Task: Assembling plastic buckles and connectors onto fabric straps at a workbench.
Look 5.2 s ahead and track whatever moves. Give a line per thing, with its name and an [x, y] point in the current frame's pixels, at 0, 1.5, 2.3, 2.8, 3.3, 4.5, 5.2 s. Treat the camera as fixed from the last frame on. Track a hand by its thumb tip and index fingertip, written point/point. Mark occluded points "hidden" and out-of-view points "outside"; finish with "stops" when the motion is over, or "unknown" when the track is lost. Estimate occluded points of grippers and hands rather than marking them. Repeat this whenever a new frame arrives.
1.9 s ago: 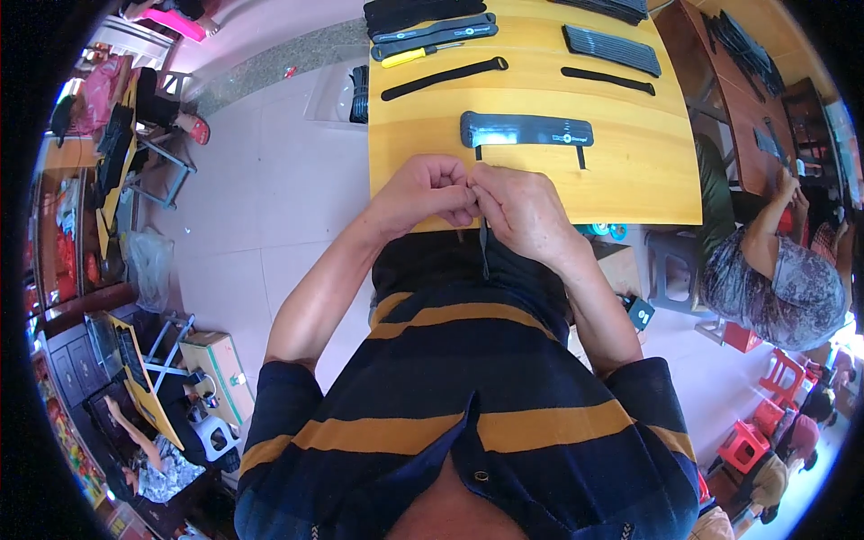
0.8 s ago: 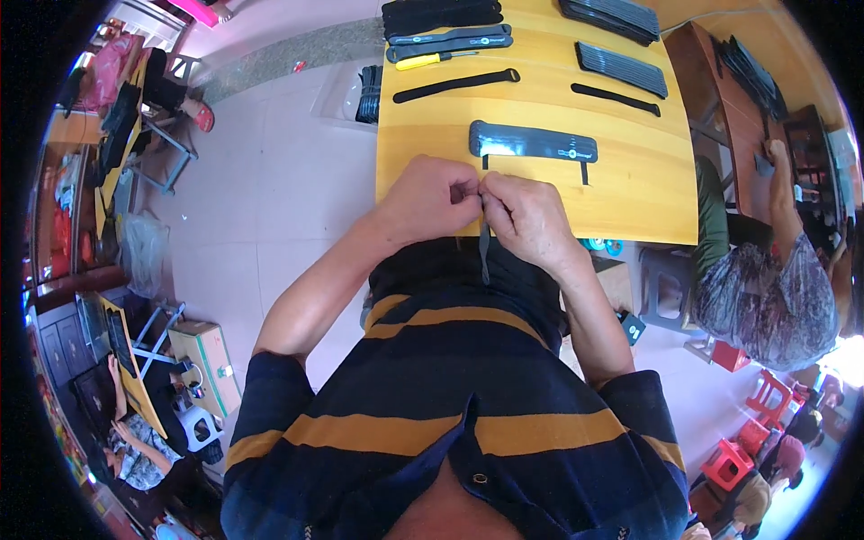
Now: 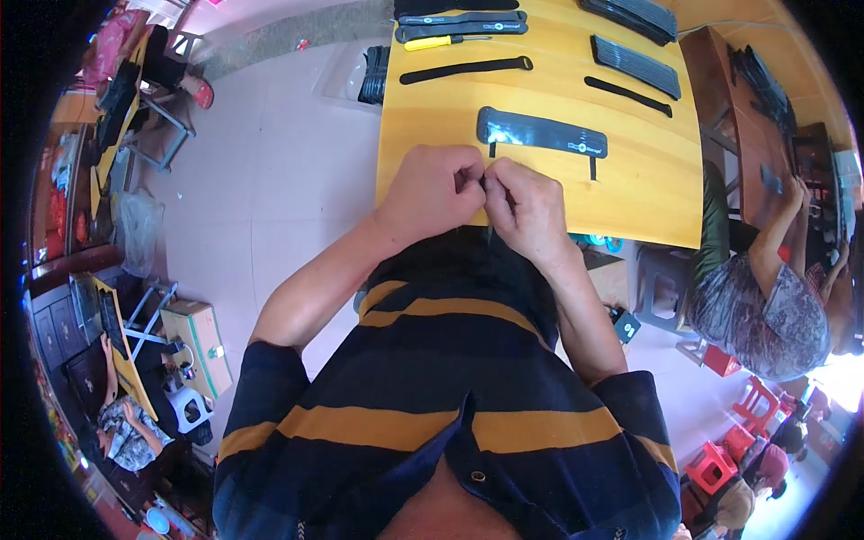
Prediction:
gray-black buckle strap with logo: [489, 232] [476, 222] [490, 222] [468, 236] [486, 147] [232, 188] [258, 170]
gray-black buckle strap with logo: [489, 232] [472, 222] [486, 222] [465, 238] [555, 152] [640, 162] [637, 166]
left hand: [475, 186]/[472, 184] [487, 174]/[483, 190] [499, 155]/[496, 184] [503, 158]/[501, 186] [407, 141]/[419, 176] [182, 213]/[189, 225] [202, 193]/[209, 205]
right hand: [492, 185]/[497, 186] [493, 168]/[495, 181] [510, 154]/[506, 174] [513, 145]/[504, 176] [615, 140]/[596, 158] [693, 161]/[681, 173] [622, 159]/[626, 149]

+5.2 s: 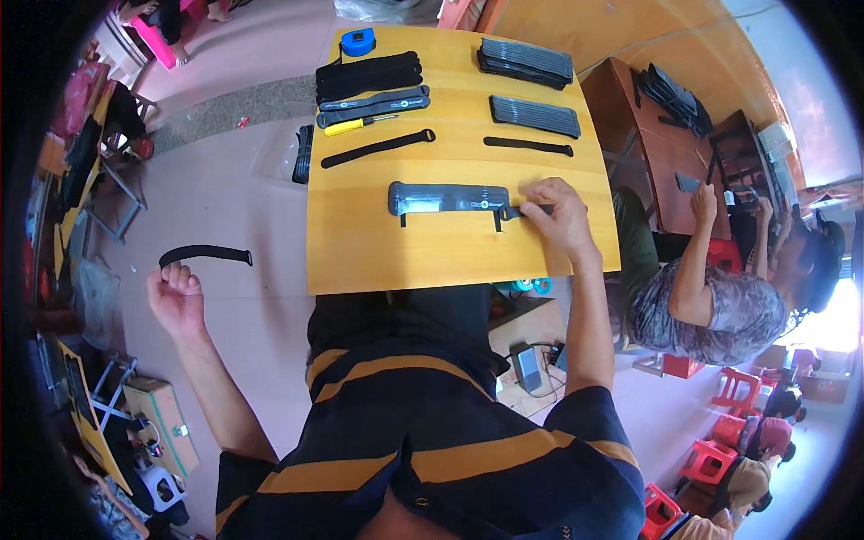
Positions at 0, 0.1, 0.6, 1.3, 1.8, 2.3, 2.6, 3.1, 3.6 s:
gray-black buckle strap with logo: [205, 251] [210, 253] [303, 226] [375, 246] stops
gray-black buckle strap with logo: [543, 209] [536, 210] [534, 211] [528, 211] [528, 211] [517, 209] [548, 205] [525, 207] [569, 201]
left hand: [158, 270]/[165, 282] [161, 268]/[167, 281] [286, 224]/[278, 244] [472, 247]/[477, 211] stops
right hand: [527, 206]/[530, 196] [520, 211]/[525, 201] [521, 210]/[527, 207] [513, 216]/[517, 212] [516, 214]/[517, 210] [517, 211]/[520, 213] [519, 207]/[525, 210] [523, 203]/[535, 190] [501, 205]/[516, 205]

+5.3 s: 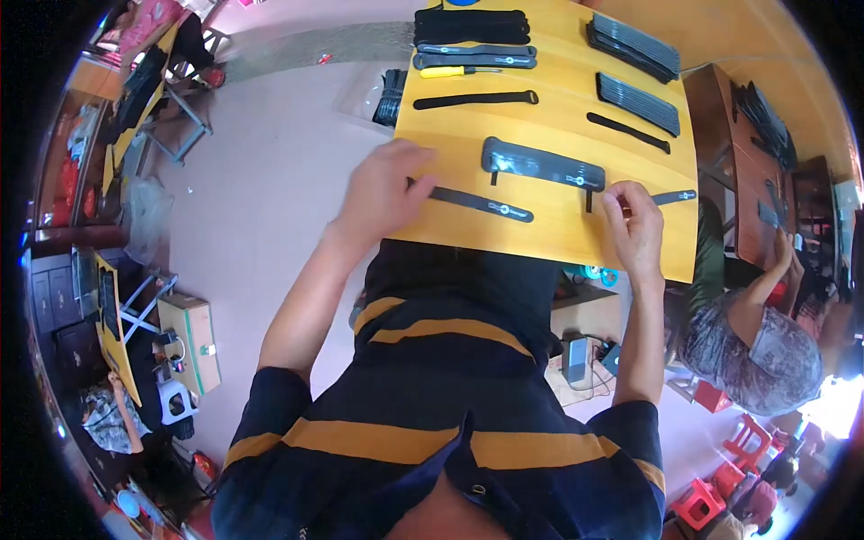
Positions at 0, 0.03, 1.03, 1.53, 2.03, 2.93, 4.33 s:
gray-black buckle strap with logo: [467, 200] [466, 200] [450, 198] [489, 190] [529, 188] [535, 185] [536, 182]
left hand: [436, 182]/[439, 161] [425, 182]/[426, 160] [402, 196]/[396, 189] [429, 185]/[429, 183] [463, 175]/[461, 170] [470, 178]/[469, 172] [473, 175]/[470, 168]
right hand: [607, 196]/[612, 196] [601, 195]/[604, 195] [489, 208]/[499, 198] [554, 200]/[556, 206] [595, 199]/[593, 206] unknown

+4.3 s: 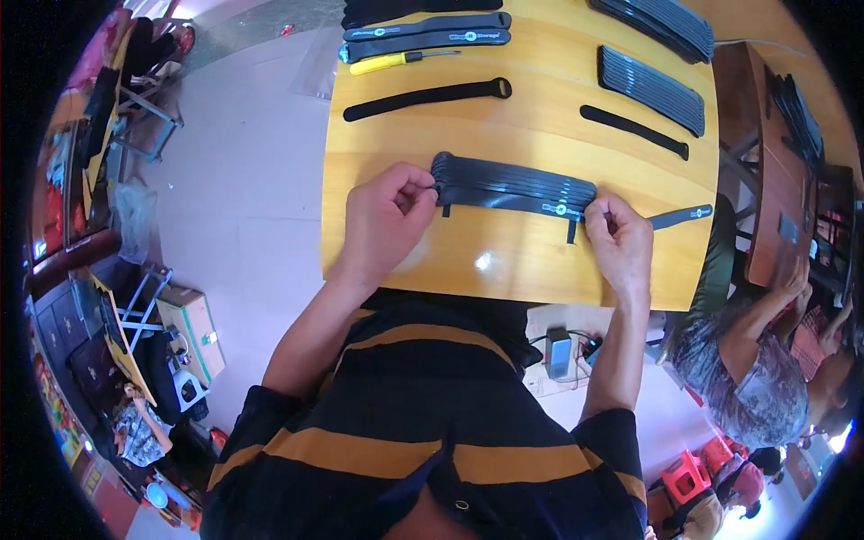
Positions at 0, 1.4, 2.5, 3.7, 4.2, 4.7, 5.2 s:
gray-black buckle strap with logo: [427, 96] [427, 96] [427, 96] [427, 96] [427, 96] [410, 93] [446, 122]
left hand: [430, 193]/[427, 185] [426, 176]/[423, 163] [466, 132]/[474, 116] [480, 132]/[481, 116] [482, 135]/[488, 116] [494, 100]/[496, 76] [491, 71]/[482, 71]
right hand: [591, 209]/[593, 218] [609, 187]/[621, 175] [584, 131]/[584, 105] [581, 132]/[588, 108] [578, 132]/[587, 113] [592, 127]/[604, 111] [613, 133]/[621, 119]

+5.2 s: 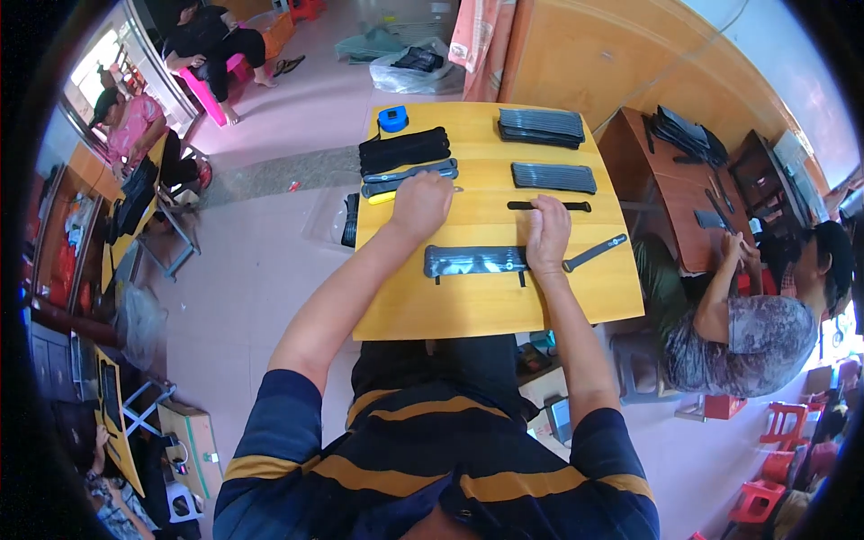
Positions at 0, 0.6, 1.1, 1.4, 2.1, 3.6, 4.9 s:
gray-black buckle strap with logo: [427, 224] [474, 235] [456, 282] [466, 292] [474, 269] [473, 261] [471, 259]
left hand: [450, 193]/[445, 195] [470, 224]/[474, 218] [431, 273]/[430, 273] [417, 289]/[419, 293] [421, 282]/[416, 289] stops
right hand: [531, 212]/[533, 202] [489, 217]/[481, 214] [469, 283]/[469, 275] [512, 301]/[517, 302] [531, 274]/[529, 280] stops

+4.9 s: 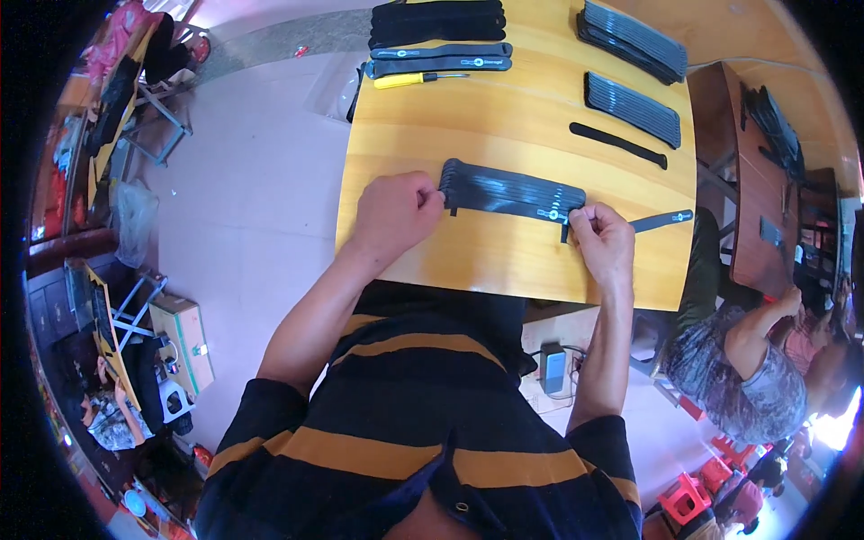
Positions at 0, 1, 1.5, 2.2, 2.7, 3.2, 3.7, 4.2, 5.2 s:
gray-black buckle strap with logo: [657, 221] [657, 221] [657, 221] [657, 221] [657, 221] [657, 221] [657, 221] [656, 220] [538, 265]
gray-black buckle strap with logo: [510, 207] [507, 216] [494, 241] stops
left hand: [439, 196]/[428, 200] [439, 188]/[426, 194] [446, 130]/[443, 129] [513, 153]/[515, 128] [484, 153]/[487, 124] [553, 163]/[571, 134] [468, 147]/[469, 113] [412, 178]/[416, 147] [513, 268]/[513, 251]
right hand: [575, 214]/[577, 225] [574, 208]/[585, 219] [579, 174]/[594, 161] [549, 157]/[556, 131] [557, 160]/[552, 135] [552, 159]/[558, 132] [572, 168]/[574, 142] [633, 226]/[635, 207] [543, 267]/[551, 256]

